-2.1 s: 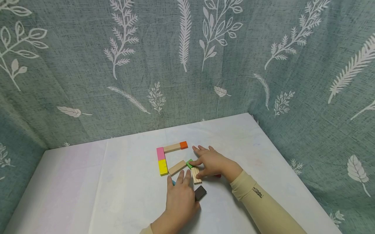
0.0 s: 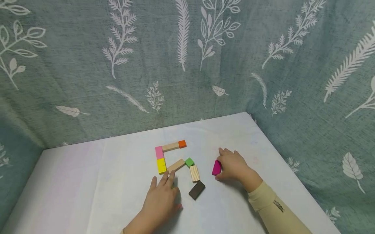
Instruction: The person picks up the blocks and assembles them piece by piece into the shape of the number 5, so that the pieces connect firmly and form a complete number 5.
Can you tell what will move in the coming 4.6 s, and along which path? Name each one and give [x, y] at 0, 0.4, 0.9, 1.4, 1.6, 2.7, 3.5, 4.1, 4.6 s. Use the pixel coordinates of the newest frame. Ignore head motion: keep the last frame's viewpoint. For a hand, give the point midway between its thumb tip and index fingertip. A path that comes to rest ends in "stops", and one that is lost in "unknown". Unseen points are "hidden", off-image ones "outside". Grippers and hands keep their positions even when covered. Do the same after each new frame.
magenta block: [217, 168] [208, 195] [193, 212] [185, 212] [185, 211] [184, 211] [181, 201] stops
left hand: [175, 198] [171, 197] [174, 210] [170, 205] [169, 206] [158, 169] [156, 163] stops
right hand: [212, 170] [204, 196] [191, 213] [184, 215] [185, 215] [175, 205] [173, 197] stops

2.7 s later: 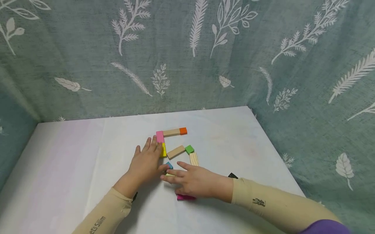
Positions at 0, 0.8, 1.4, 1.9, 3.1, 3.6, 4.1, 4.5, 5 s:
magenta block: [185, 197] [183, 187] stops
left hand: [161, 155] [159, 149] [159, 149] [158, 149] [168, 175] [160, 181] [163, 187] [166, 182] [167, 184]
right hand: [177, 191] [175, 183] [176, 183] [178, 183] [191, 164] unknown

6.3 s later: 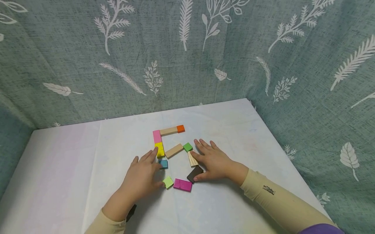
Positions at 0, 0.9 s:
blue square block: [163, 164] [158, 170]
left hand: [159, 176] [155, 168]

